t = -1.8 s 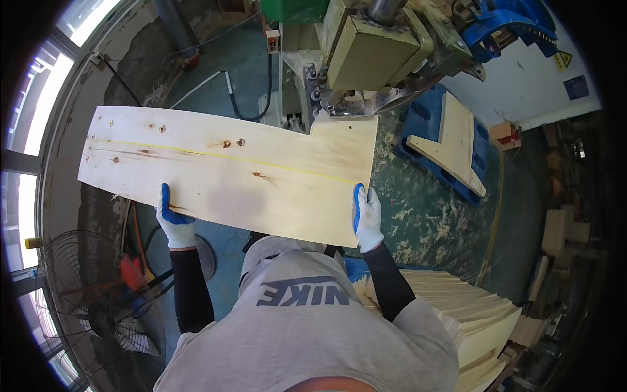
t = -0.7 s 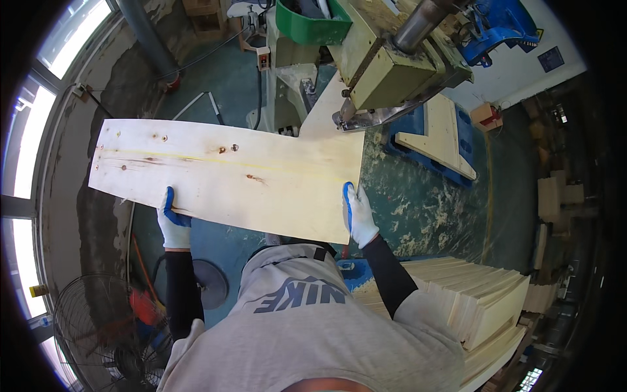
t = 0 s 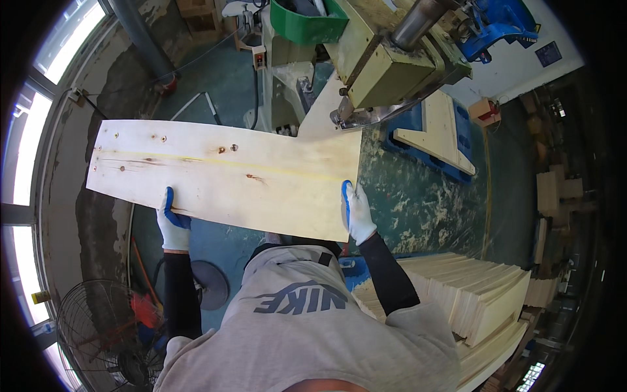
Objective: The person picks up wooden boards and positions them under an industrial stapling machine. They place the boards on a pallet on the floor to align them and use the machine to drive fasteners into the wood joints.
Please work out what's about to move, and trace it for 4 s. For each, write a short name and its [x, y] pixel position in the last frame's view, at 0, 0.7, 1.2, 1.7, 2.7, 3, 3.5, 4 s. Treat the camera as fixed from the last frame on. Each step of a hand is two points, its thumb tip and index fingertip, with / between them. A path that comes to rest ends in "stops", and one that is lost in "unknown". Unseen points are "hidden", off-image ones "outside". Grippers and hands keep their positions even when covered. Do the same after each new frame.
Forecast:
L-shaped plywood board with knots and yellow stripe: [250, 176] [249, 172] [180, 204] [191, 194] [190, 191] [180, 223] [335, 213] [458, 167]
left hand: [168, 189]/[169, 179] [234, 196]/[230, 183] [142, 218]/[146, 205] [152, 209]/[154, 199] [152, 203]/[155, 192] [146, 236]/[153, 224] [286, 222]/[295, 227] [438, 151]/[434, 149]
right hand: [348, 183]/[343, 183] [349, 184]/[343, 183] [314, 169]/[308, 171] [321, 155]/[313, 155] [319, 157]/[310, 156] [304, 188]/[295, 180] [418, 176]/[411, 183] [505, 208]/[504, 208]

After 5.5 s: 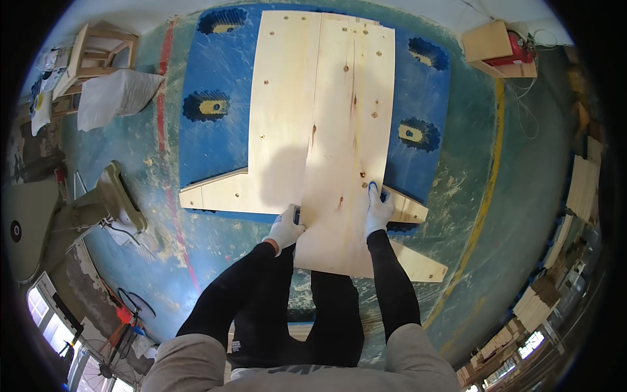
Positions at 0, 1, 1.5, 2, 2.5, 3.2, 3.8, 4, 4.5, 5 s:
L-shaped plywood board with knots and yellow stripe: [348, 176] [312, 157] [312, 157] [315, 161] [329, 167] [343, 142] [347, 148] [347, 149] [345, 146] [350, 144]
left hand: [305, 228]/[300, 212] [261, 67]/[248, 66] [266, 69]/[256, 66] [297, 181]/[279, 161] [301, 165]/[291, 157] [319, 149]/[309, 136] [319, 191]/[310, 181] [318, 191]/[310, 180] [322, 157]/[306, 140] [338, 139]/[324, 120]
right hand: [373, 185]/[374, 186] [369, 90]/[385, 89] [374, 90]/[377, 89] [333, 171]/[347, 161] [350, 161]/[355, 162] [383, 141]/[395, 140] [370, 170]/[377, 169] [370, 171]/[375, 169] [374, 148]/[387, 145] [371, 140]/[381, 135]

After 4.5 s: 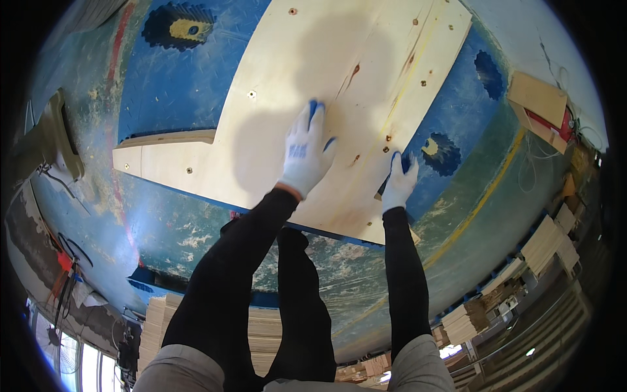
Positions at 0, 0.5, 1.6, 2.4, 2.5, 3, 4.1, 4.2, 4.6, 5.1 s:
L-shaped plywood board with knots and yellow stripe: [369, 143] [376, 141] [357, 153] [344, 162] [352, 136] stops
left hand: [331, 146]/[318, 113] [364, 130]/[355, 95] [294, 218]/[283, 197] [283, 214]/[279, 204] [282, 228]/[279, 216] outside/[187, 383] outside outside outside outside
right hand: [398, 155]/[411, 154] [398, 142]/[409, 138] [369, 187]/[378, 176] [363, 197]/[383, 176] [367, 199]/[380, 179] [215, 315]/[213, 306] outside outside outside [89, 372]/[90, 354]

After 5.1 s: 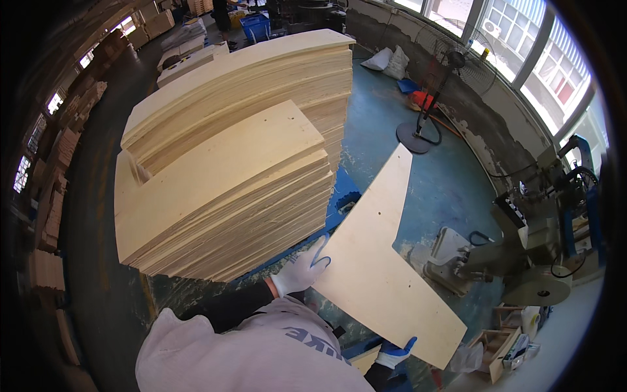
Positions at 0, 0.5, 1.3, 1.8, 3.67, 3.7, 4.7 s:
plain L-shaped plywood board with drilled holes: [382, 289] [423, 272] [488, 230] [482, 196] [476, 203] [476, 203] [471, 213]
left hand: [328, 261]/[324, 235] [385, 216]/[383, 211] [456, 198]/[452, 202] [466, 163]/[464, 161] [482, 173]/[489, 172] stops
right hand: [417, 339]/[413, 324] [425, 333]/[424, 328] [480, 311]/[477, 312] [453, 279]/[453, 279] [425, 285]/[427, 289] stops

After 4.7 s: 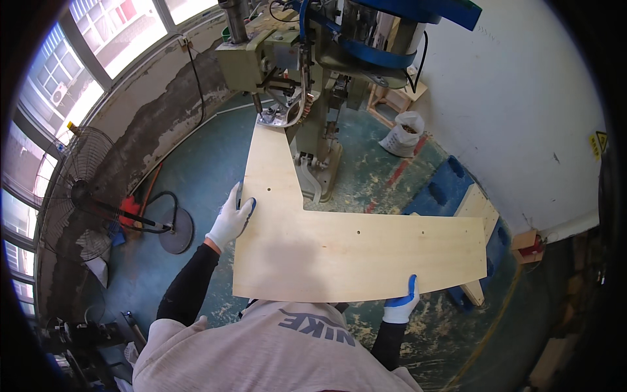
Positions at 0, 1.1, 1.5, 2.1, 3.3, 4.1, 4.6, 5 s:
plain L-shaped plywood board with drilled holes: [351, 258] [335, 202] [329, 178] [333, 185] [324, 178] [257, 174] [263, 147] [265, 147]
left hand: [251, 202]/[241, 185] [231, 187]/[228, 175] [233, 164]/[232, 153] [236, 175]/[234, 164] [227, 167]/[225, 155] [180, 166]/[180, 157] [187, 138]/[186, 129] [191, 139]/[188, 128]
right hand: [416, 276]/[410, 264] [405, 225]/[398, 214] [402, 200]/[395, 193] [401, 209]/[393, 201] [392, 205]/[384, 196] [325, 204]/[323, 196] [321, 177]/[318, 170] [323, 183]/[322, 177]

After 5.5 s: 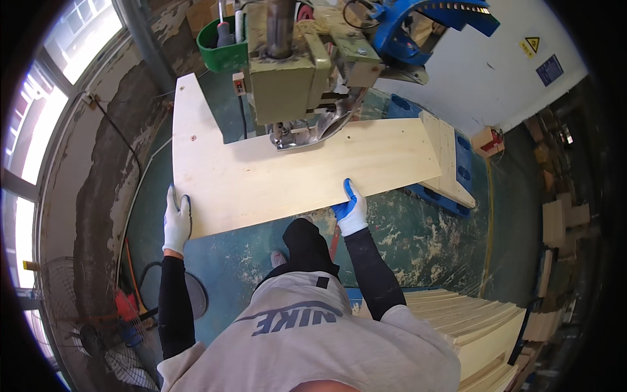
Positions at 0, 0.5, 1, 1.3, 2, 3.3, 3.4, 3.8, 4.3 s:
plain L-shaped plywood board with drilled holes: [284, 174] [289, 174] [277, 193] [236, 222] [220, 207] [221, 206] [221, 203] [218, 200] [204, 198]
left hand: [188, 197]/[177, 187] [186, 188]/[174, 176] [182, 218]/[166, 205] [147, 251]/[137, 240] [142, 235]/[134, 226] [141, 221]/[134, 213] [142, 218]/[135, 209] [141, 212]/[133, 204] [136, 218]/[128, 210]
right hand: [352, 181]/[346, 176] [353, 183]/[347, 176] [382, 183]/[372, 176] [352, 201]/[341, 195] [330, 184]/[319, 181] [376, 186]/[387, 184] [343, 184]/[358, 176] [279, 160]/[276, 157] unknown

